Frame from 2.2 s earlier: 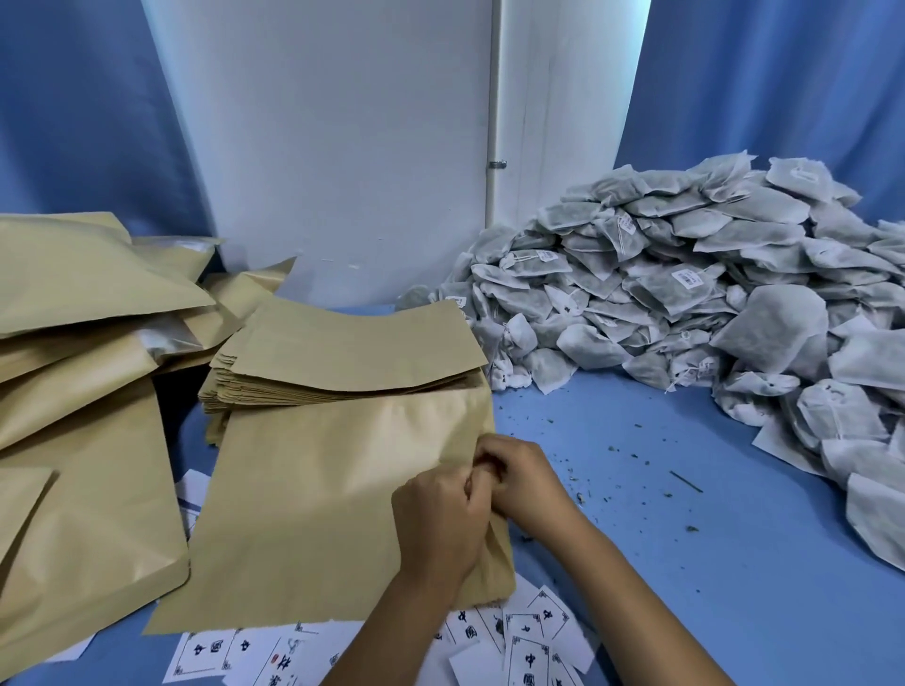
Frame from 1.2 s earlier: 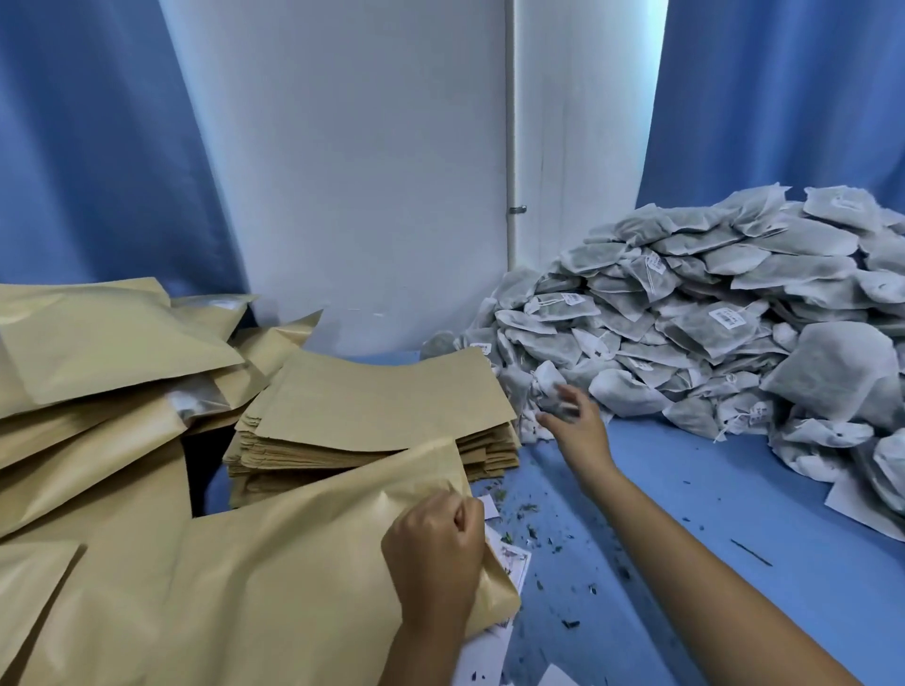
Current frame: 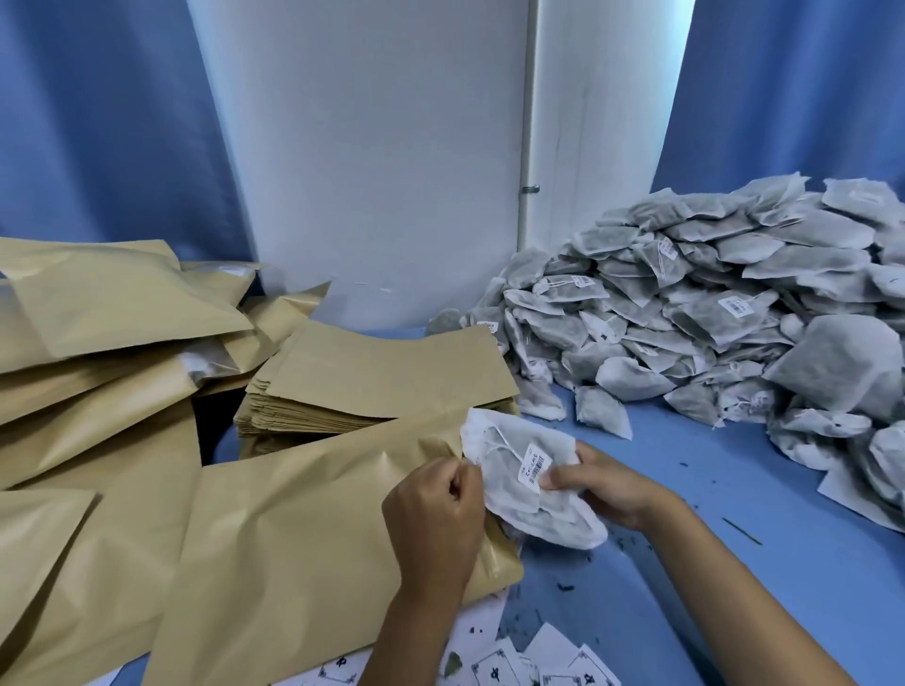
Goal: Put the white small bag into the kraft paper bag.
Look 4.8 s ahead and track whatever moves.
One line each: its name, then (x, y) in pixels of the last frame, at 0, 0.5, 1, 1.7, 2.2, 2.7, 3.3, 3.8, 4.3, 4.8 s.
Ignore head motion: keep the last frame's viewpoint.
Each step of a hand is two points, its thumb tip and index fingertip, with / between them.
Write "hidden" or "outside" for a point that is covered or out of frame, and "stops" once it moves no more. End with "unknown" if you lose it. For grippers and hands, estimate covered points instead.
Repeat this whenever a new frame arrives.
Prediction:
kraft paper bag: (325, 552) (354, 535) (329, 537) (334, 533) (336, 539) (359, 540) (304, 538) stops
white herb sachet: (633, 379) (633, 379) (628, 376) (588, 390) (520, 500) hidden hidden hidden hidden hidden
white paper label: hidden hidden hidden hidden hidden hidden (497, 564) (492, 559) (505, 536) (539, 436)
left hand: (452, 460)/(446, 497) (484, 463)/(469, 503) (446, 445)/(436, 496) (459, 451)/(448, 498) (462, 459)/(449, 504) (492, 466)/(465, 505) (426, 432)/(417, 488) stops
right hand: (541, 484)/(521, 463) (477, 495)/(489, 501) (574, 394)/(570, 388) (587, 396)/(600, 406) (509, 476)/(504, 471) unknown

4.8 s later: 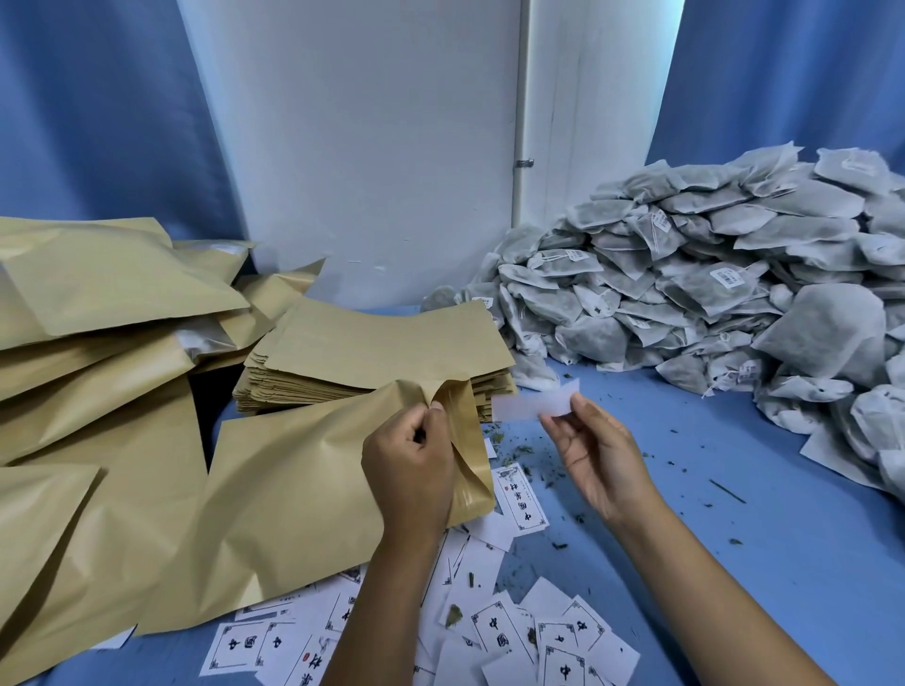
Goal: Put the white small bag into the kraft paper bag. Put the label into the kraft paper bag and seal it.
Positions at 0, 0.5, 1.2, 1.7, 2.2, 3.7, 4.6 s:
kraft paper bag: (311, 502) (337, 498) (362, 517) (614, 436) (600, 362) (596, 369) (604, 376)
left hand: (429, 403)/(421, 453) (474, 429)/(456, 467) (518, 482)/(486, 489) (506, 431)/(507, 404) (570, 408)/(563, 422) (591, 427)/(590, 447) (562, 424)/(563, 421)
right hand: (567, 406)/(556, 407) (446, 486)/(435, 495) (505, 427)/(484, 452) unknown

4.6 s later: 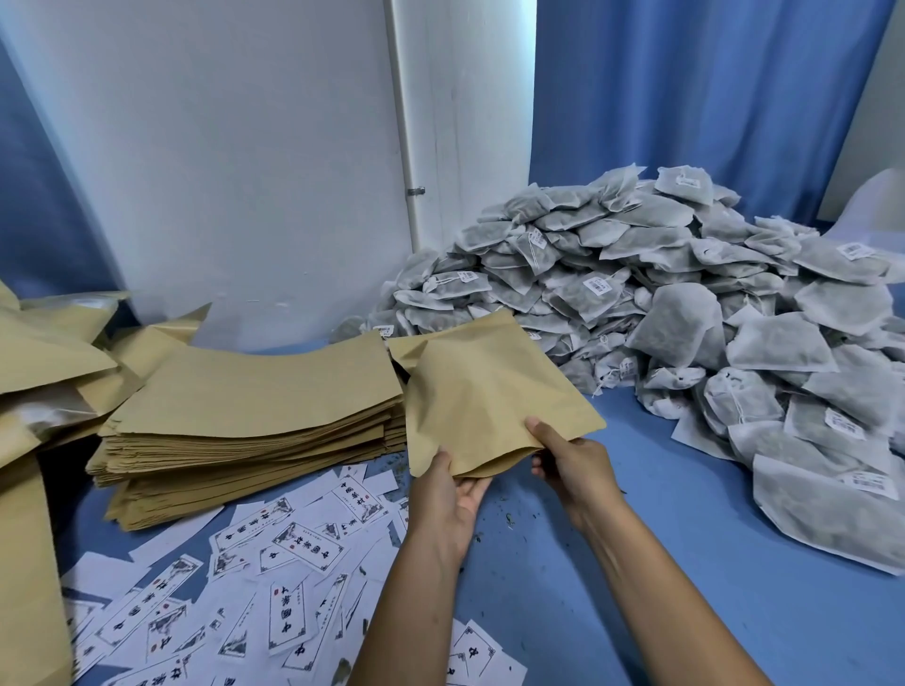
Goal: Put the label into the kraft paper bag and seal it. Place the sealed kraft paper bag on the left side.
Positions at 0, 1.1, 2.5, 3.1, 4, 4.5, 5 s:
kraft paper bag: (488, 393) (501, 399) (492, 407) (529, 350) (18, 423) outside outside
left hand: (453, 446)/(458, 442) (480, 459)/(487, 458) (452, 483)/(459, 484) (493, 421)/(491, 407) outside outside (43, 462)/(62, 458)
right hand: (530, 427)/(535, 435) (494, 455)/(499, 449) (567, 424)/(562, 430) (624, 417)/(613, 398) (91, 521)/(73, 500) outside (150, 462)/(201, 434)

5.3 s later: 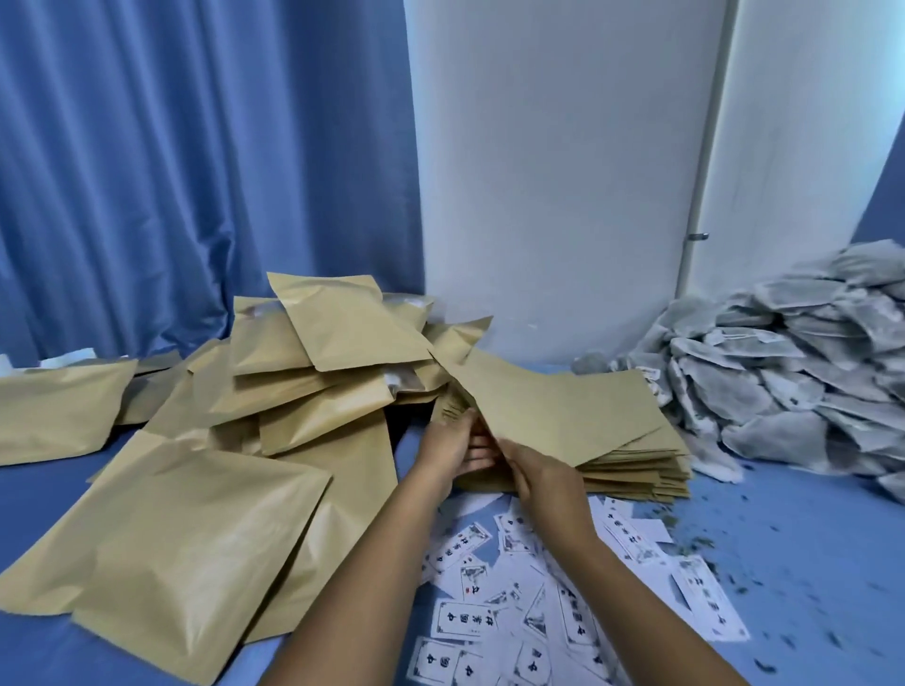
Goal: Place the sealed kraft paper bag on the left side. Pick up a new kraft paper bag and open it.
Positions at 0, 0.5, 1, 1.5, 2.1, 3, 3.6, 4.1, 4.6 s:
kraft paper bag with window: (559, 410) (577, 383) (586, 526) (597, 555) (576, 550) (596, 566) (591, 566) (586, 570) (582, 591)
left hand: (476, 409)/(487, 426) (577, 397)/(568, 356) (759, 561)/(705, 526) (776, 592)/(718, 576) (728, 544)/(710, 545) (719, 547)/(712, 552) (717, 546)/(706, 529) (719, 561)/(699, 576) (683, 546)/(706, 576)
right hand: (513, 462)/(497, 436) (625, 396)/(585, 373) (740, 551)/(744, 557) (756, 580)/(735, 584) (731, 581)/(719, 578) (739, 566)/(745, 574) (732, 563)/(749, 570) (740, 581)/(730, 579) (752, 576)/(757, 566)

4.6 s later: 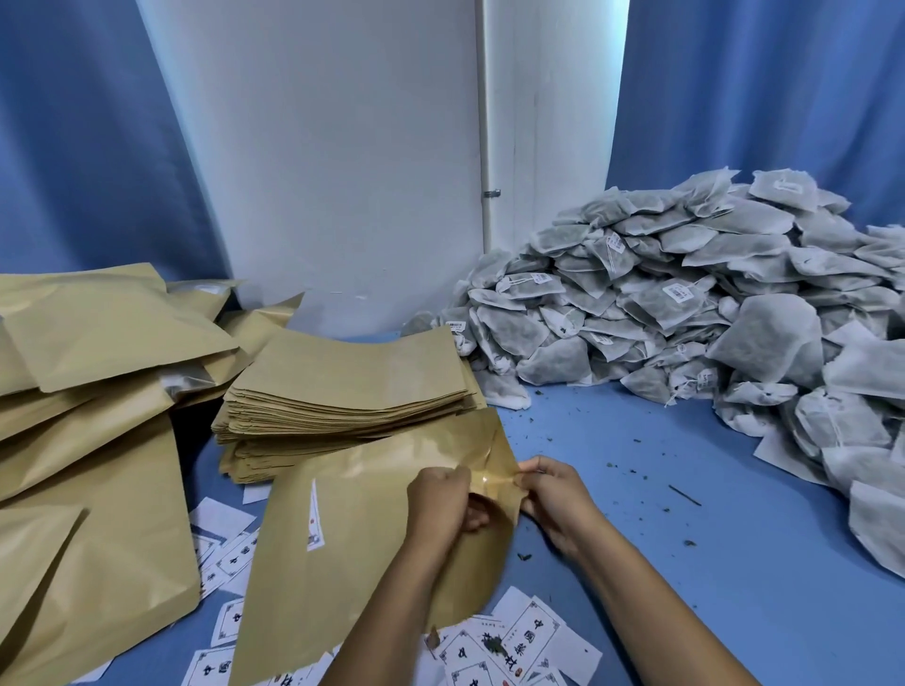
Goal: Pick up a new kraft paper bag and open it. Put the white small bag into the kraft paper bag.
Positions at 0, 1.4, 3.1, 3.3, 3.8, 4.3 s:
kraft paper bag with window: (371, 545) (430, 441) (422, 545) (448, 520) (443, 510) (406, 510)
white herb sachet: (840, 420) (840, 420) (840, 420) (864, 418) (786, 415) (619, 422)
left hand: (462, 475)/(479, 496) (548, 433)/(534, 478) (583, 424)/(570, 423) (586, 421)/(588, 421) (569, 426)/(574, 452) (527, 397)/(536, 416)
right hand: (519, 484)/(517, 476) (531, 481)/(499, 491) (645, 436)/(647, 420) (759, 460)/(807, 414) (772, 435)/(795, 416) (639, 409)/(626, 408)

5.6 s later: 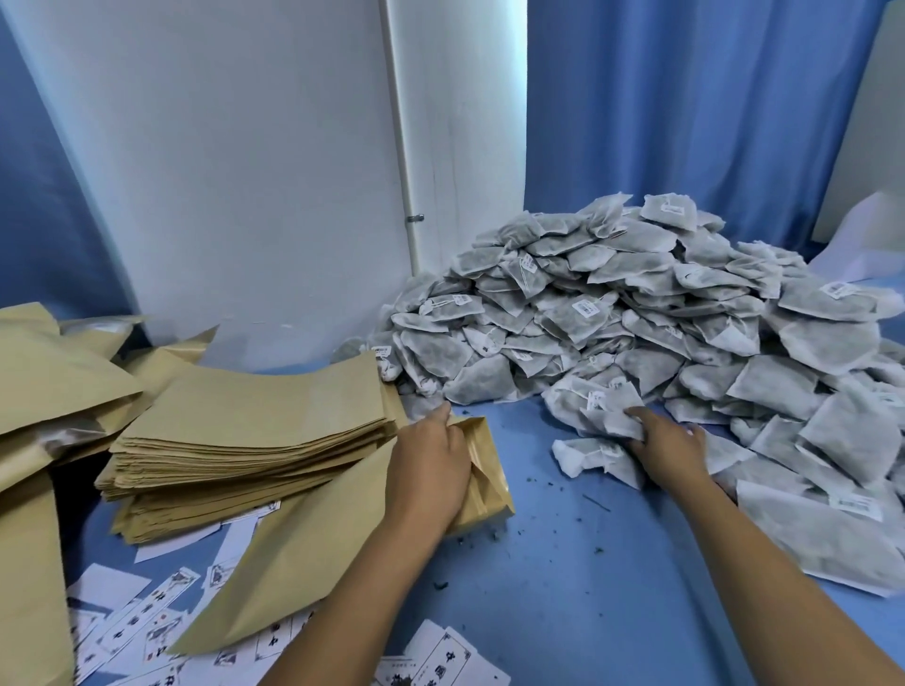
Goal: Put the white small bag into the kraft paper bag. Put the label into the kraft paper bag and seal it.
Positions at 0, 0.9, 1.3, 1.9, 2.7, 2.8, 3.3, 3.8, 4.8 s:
kraft paper bag with window: (339, 537) (290, 565) (282, 553) (332, 534) (249, 382) (280, 372) (335, 430) (341, 440) (351, 440)
left hand: (444, 424)/(450, 394) (424, 425)/(422, 433) (397, 425)/(391, 435) (424, 406)/(420, 404) (492, 396)/(509, 350) (416, 417)/(439, 362) (382, 505)/(382, 464) (337, 511)/(332, 506) (334, 512)/(331, 503)
right hand: (632, 435)/(632, 410) (432, 460)/(416, 474) (404, 485)/(387, 495) (490, 407)/(473, 417) (461, 374)/(449, 373) (422, 379)/(406, 368) (423, 454)/(415, 463) (451, 458)/(449, 466) (421, 485)/(428, 481)

